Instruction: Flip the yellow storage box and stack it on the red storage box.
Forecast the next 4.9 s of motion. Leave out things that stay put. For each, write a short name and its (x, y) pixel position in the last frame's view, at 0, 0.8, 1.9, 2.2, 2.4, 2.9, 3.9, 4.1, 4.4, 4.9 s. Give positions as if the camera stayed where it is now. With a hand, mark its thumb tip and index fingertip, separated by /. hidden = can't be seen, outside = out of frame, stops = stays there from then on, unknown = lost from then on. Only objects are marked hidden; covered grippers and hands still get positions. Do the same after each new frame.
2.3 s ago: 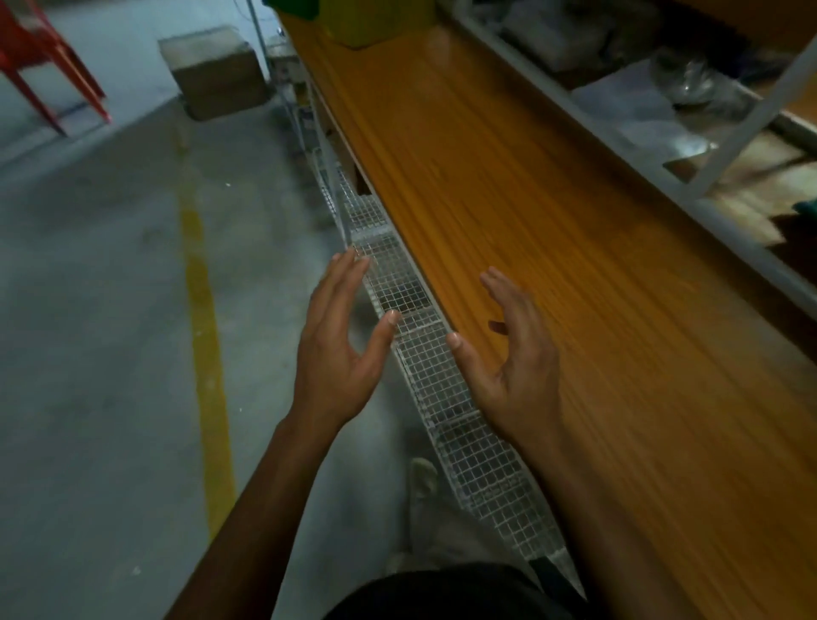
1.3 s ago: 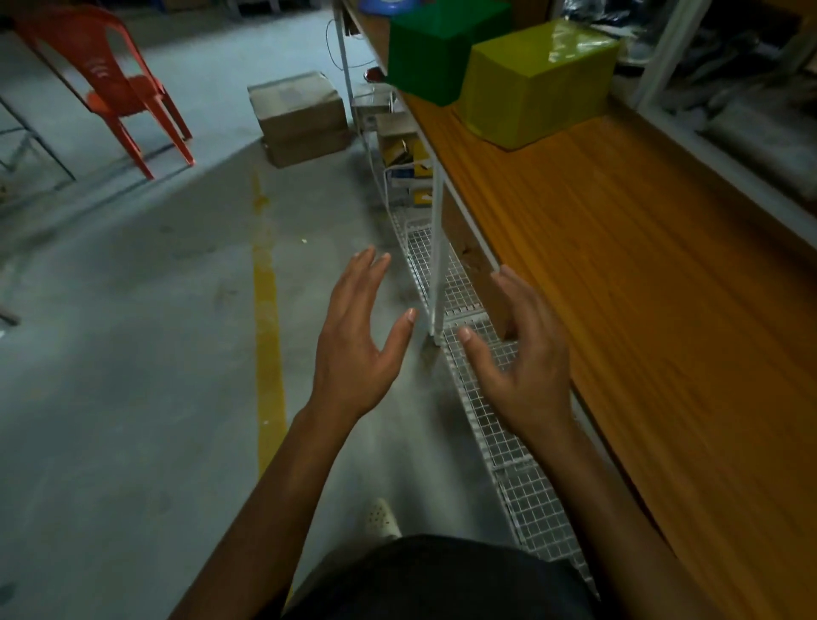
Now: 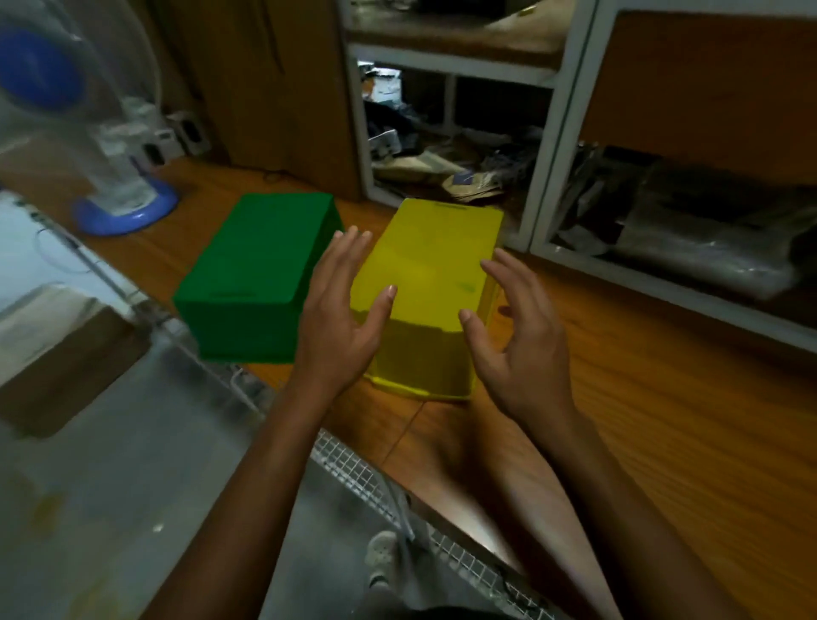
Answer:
yellow storage box: (428, 297) (430, 306) (493, 301) (463, 288) (440, 282) (436, 287) (535, 287) (660, 349) outside hidden
left hand: (389, 285)/(366, 236) (411, 239)/(407, 232) (478, 230)/(477, 207) (452, 211)/(458, 212) (419, 165)/(436, 188) (383, 221)/(392, 233) (442, 248)/(461, 233) (536, 289)/(551, 265) outside unknown
right hand: (466, 307)/(481, 261) (463, 267)/(459, 280) (514, 244)/(549, 221) (488, 212)/(483, 213) (453, 231)/(472, 220) (486, 308)/(521, 260) (558, 351)/(641, 321) (702, 469)/outside outside unknown

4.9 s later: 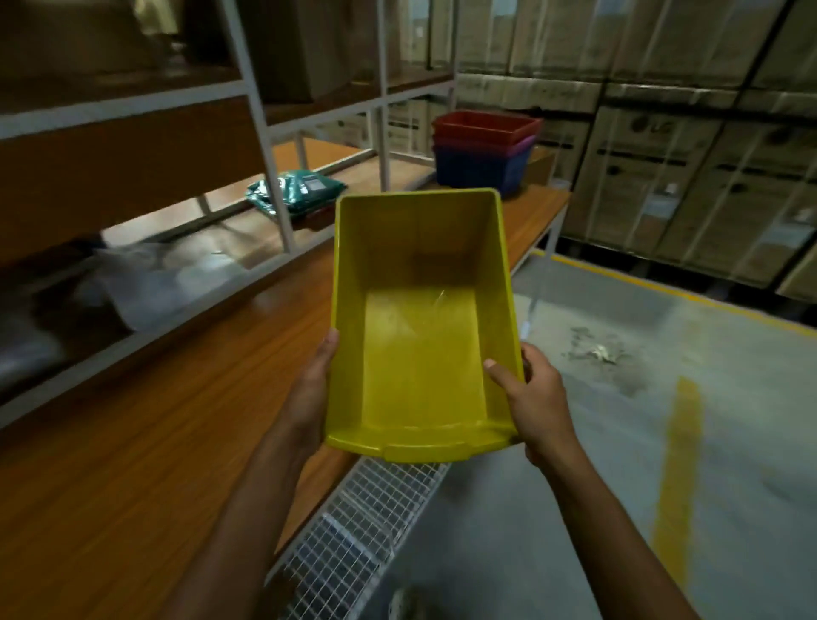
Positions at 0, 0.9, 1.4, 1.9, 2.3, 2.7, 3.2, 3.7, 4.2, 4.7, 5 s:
yellow storage box: (423, 327) (565, 263) (594, 185) (551, 106) (517, 76) (491, 101) (484, 124) (481, 125) (482, 125) (482, 125) hidden
left hand: (337, 332)/(368, 331) (525, 243)/(535, 242) (567, 171)/(576, 164) (532, 101)/(526, 94) (510, 71)/(504, 64) (501, 78)/(497, 82) (493, 96)/(486, 98) (502, 105)/(482, 106) (528, 101)/(512, 89) (543, 157)/(527, 151) (569, 201)/(554, 202)
right hand: (486, 361)/(494, 342) (618, 261)/(627, 256) (652, 189)/(663, 178) (608, 103)/(607, 98) (569, 62)/(564, 61) (531, 74)/(524, 77) (518, 96)/(509, 91) (516, 109)/(504, 104) (547, 97)/(538, 89) (551, 144)/(532, 138) (567, 187)/(538, 179)

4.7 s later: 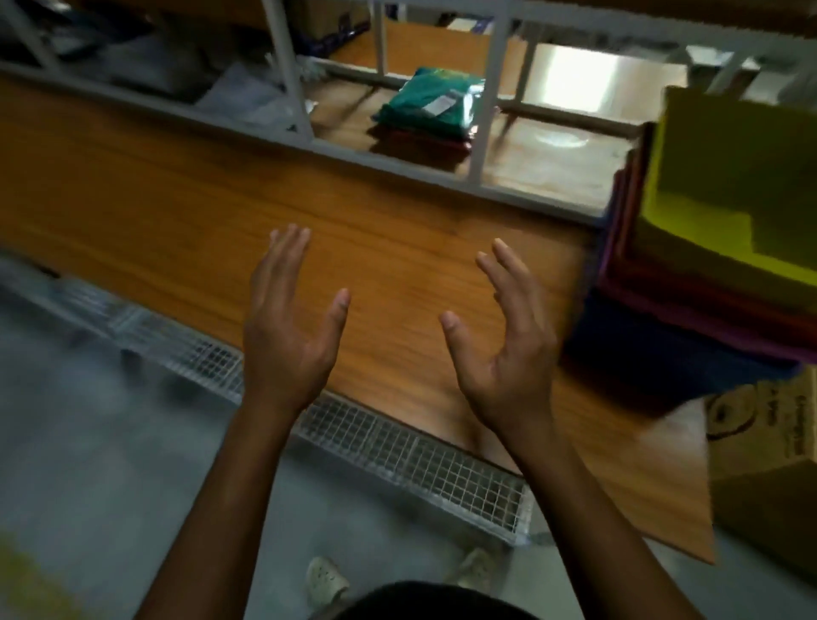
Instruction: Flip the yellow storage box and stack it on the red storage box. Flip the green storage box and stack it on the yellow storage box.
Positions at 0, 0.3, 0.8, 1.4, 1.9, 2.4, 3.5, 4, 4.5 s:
left hand: (342, 286)/(305, 231) (117, 338)/(79, 292) outside outside outside outside outside outside outside
right hand: (449, 309)/(476, 258) (184, 340)/(220, 278) outside outside outside outside outside outside outside

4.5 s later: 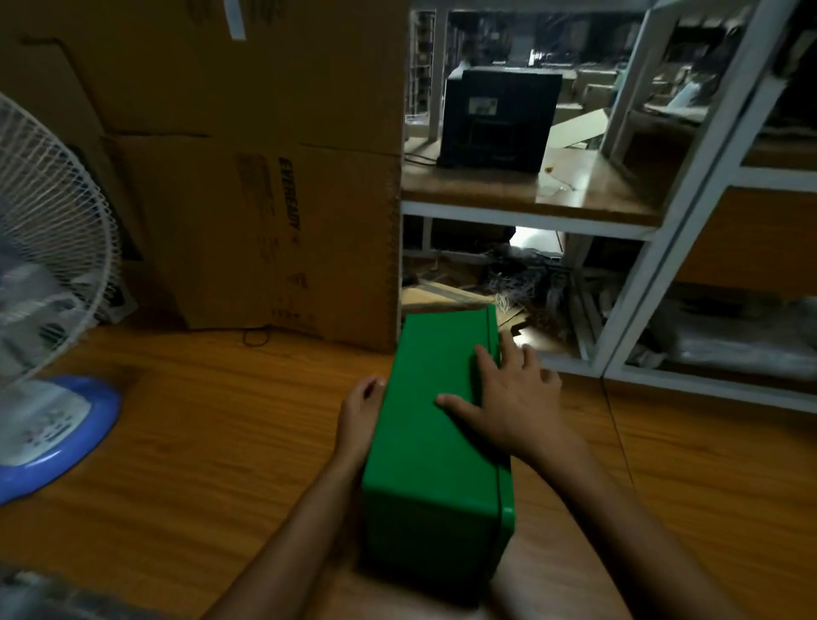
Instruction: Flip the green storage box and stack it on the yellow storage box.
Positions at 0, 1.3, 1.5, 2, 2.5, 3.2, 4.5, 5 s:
green storage box: (440, 447) (380, 438) (381, 437) (397, 427) (558, 463) outside hidden hidden
left hand: (383, 384)/(388, 380) (319, 384)/(333, 389) (317, 384)/(327, 388) (336, 389)/(357, 403) (473, 483)/(472, 437) outside unknown
right hand: (441, 394)/(476, 347) (448, 417)/(455, 420) (446, 414)/(455, 434) (435, 434)/(450, 408) (650, 596)/(725, 510) unknown

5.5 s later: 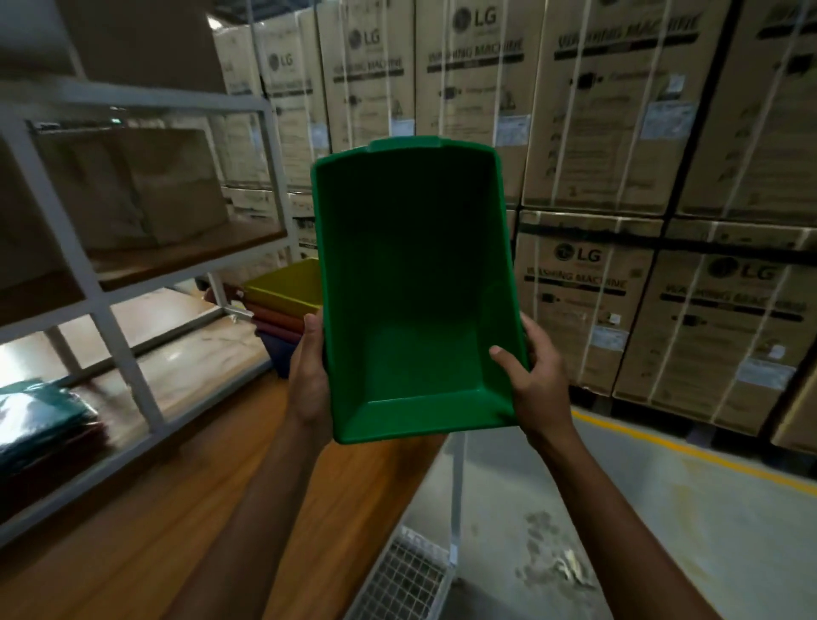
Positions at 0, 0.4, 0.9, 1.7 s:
green storage box: (416, 294) (419, 218) (375, 209) (350, 263)
left hand: (322, 314)/(359, 309) (340, 230)/(382, 229) (319, 189)/(354, 197) (320, 254)/(323, 260)
right hand: (493, 345)/(504, 308) (470, 242)/(473, 218) (404, 197)/(398, 191) (360, 254)/(368, 264)

